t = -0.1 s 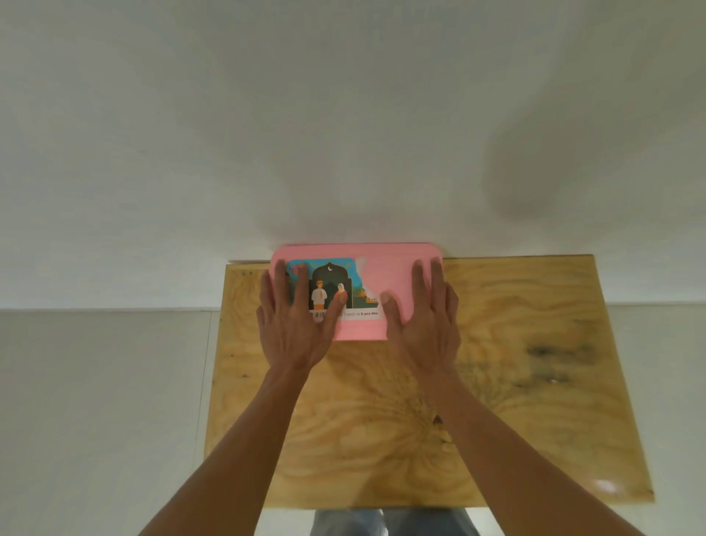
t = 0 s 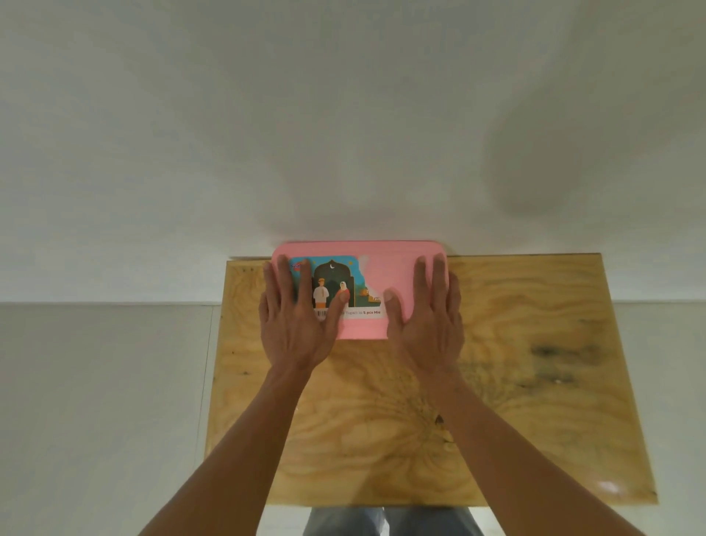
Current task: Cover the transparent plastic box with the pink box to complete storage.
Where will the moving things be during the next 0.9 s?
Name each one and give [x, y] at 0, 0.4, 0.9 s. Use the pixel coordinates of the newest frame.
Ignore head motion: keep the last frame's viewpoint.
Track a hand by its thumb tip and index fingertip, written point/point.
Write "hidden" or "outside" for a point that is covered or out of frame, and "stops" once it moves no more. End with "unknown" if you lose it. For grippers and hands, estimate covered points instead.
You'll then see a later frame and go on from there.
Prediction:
left hand: [340, 292]/[300, 264] [338, 292]/[298, 260] [324, 397]/[287, 337]
right hand: [392, 294]/[425, 260] [393, 295]/[425, 261] [392, 392]/[431, 345]

